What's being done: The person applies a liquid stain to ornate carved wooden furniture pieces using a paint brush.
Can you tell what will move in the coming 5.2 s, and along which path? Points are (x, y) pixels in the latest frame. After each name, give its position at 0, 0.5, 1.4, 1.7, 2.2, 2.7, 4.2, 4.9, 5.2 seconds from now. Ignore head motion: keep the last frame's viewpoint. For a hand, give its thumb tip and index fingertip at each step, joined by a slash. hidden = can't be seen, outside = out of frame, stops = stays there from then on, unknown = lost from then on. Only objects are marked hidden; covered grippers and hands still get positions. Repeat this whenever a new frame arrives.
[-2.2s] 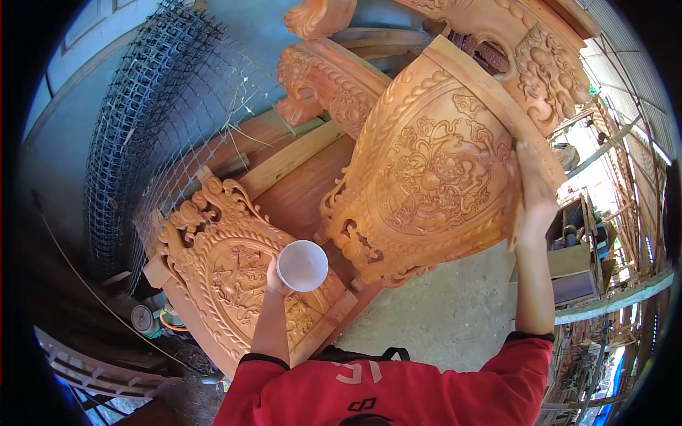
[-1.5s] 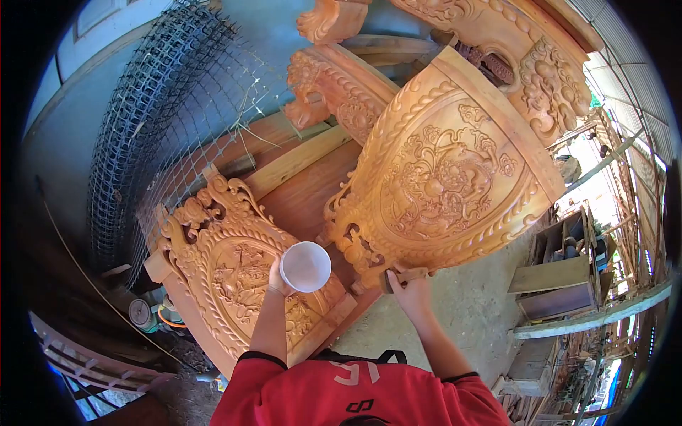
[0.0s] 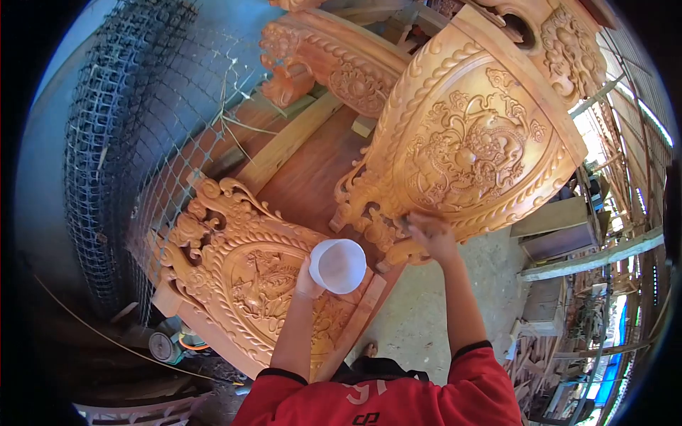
white plastic cup: (338, 266) (339, 265) (340, 265) (340, 265) (340, 265) hidden (518, 296) (521, 241) (506, 191)
wooden-handled paint brush: (418, 226) (470, 151) (449, 120) (398, 201) (374, 188) (391, 260) (548, 298) (544, 251) (533, 193)
right hand: (413, 227)/(415, 216) (466, 154)/(465, 136) (449, 128)/(442, 105) (394, 200)/(393, 192) (383, 189)/(369, 177) (390, 271)/(388, 261) (549, 297)/(547, 289) (551, 252)/(545, 247) (538, 193)/(533, 187)

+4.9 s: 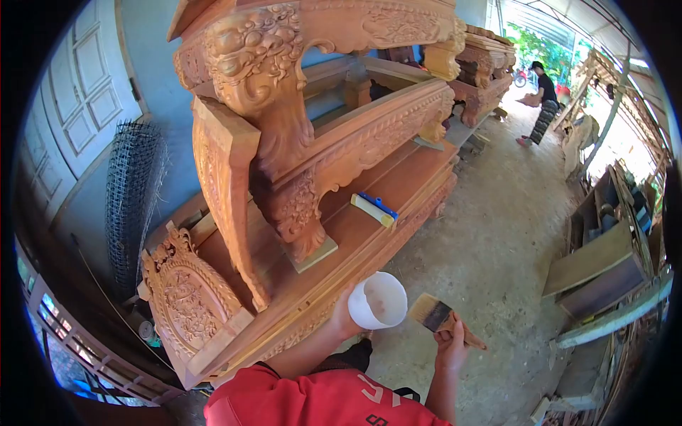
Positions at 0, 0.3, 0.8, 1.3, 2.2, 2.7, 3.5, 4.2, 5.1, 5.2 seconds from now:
white plastic cup: (378, 301) (357, 233) (311, 223) (317, 191) (329, 167) (329, 166) (332, 162) stops
wooden-handled paint brush: (445, 321) (416, 230) (386, 146) (396, 132) (422, 106) (410, 112) (412, 121) (403, 151) (405, 142) (406, 138)
left hand: (351, 284)/(376, 282) (328, 221)/(350, 217) (282, 214)/(294, 205) (302, 190)/(313, 176) (349, 168)/(312, 164) (349, 177)/(316, 159) (338, 160)/(313, 162) (351, 165)/(321, 153) (332, 154)/(315, 154) (326, 156)/(315, 156)
right hand: (459, 323)/(456, 314) (423, 228)/(425, 222) (381, 149)/(380, 140) (395, 133)/(392, 130) (419, 105)/(418, 103) (410, 110)/(406, 109) (414, 121)/(409, 119) (403, 153)/(401, 146) (405, 144)/(404, 141) (407, 141)/(406, 138)

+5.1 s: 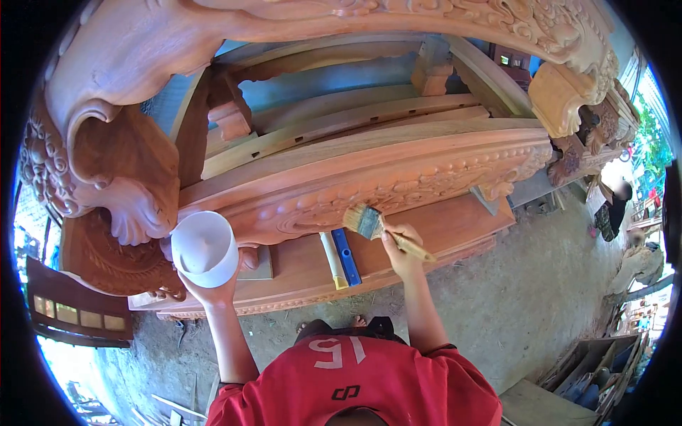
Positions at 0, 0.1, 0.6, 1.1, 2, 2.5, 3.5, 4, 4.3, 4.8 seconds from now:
white plastic cup: (205, 249) (204, 250) (204, 250) (200, 252) (184, 282) (153, 294) (154, 287) (154, 293) (170, 295) (221, 290)
wooden-handled paint brush: (387, 231) (395, 225) (383, 219) (386, 218) (221, 258) (33, 216) (36, 262) hidden hidden outside
left hand: (186, 257)/(186, 233) (177, 258)/(187, 233) (209, 256)/(193, 233) (173, 261)/(188, 233) (157, 284)/(169, 260) (130, 285)/(141, 268) (136, 280)/(149, 265) (139, 287)/(151, 274) (150, 286)/(167, 273) (194, 287)/(220, 264)
right hand: (384, 234)/(388, 228) (392, 231)/(395, 223) (373, 232)/(378, 222) (381, 226)/(383, 216) (225, 262)/(212, 240) (48, 226)/(29, 225) (37, 256)/(30, 251) unknown

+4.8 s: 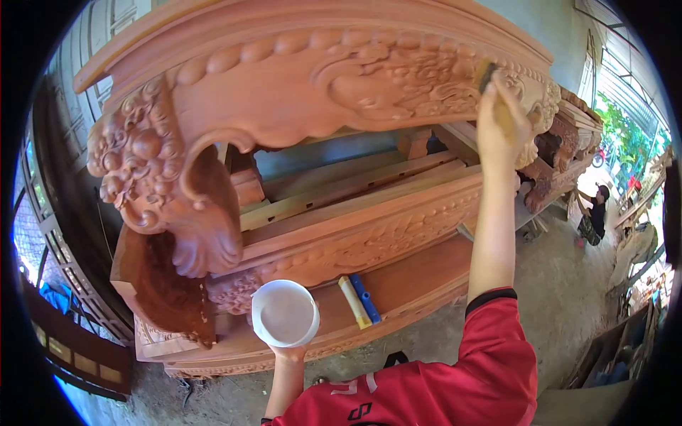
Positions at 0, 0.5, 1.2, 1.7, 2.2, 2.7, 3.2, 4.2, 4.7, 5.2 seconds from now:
white plastic cup: (285, 314) (329, 291) (380, 273) (399, 291) (394, 290) (391, 288) (390, 285) (389, 283) (383, 279) (344, 274)
wooden-handled paint brush: (498, 98) (501, 102) (457, 193) (453, 250) (509, 113) (516, 109) (545, 92) (551, 104) (501, 105) (497, 108)
left hand: (258, 313)/(283, 293) (298, 288)/(315, 266) (344, 268)/(363, 248) (368, 282)/(387, 270) (362, 284)/(384, 268) (356, 282)/(379, 265) (359, 279)/(381, 263) (359, 275)/(382, 260) (353, 266)/(377, 253) (313, 255)/(334, 246)
right hand: (481, 91)/(485, 81) (502, 94)/(494, 82) (454, 191)/(443, 178) (447, 252)/(438, 244) (508, 108)/(504, 98) (508, 104)/(506, 96) (536, 83)/(539, 78) (546, 93)/(550, 86) (506, 104)/(500, 94) (495, 109)/(499, 99)

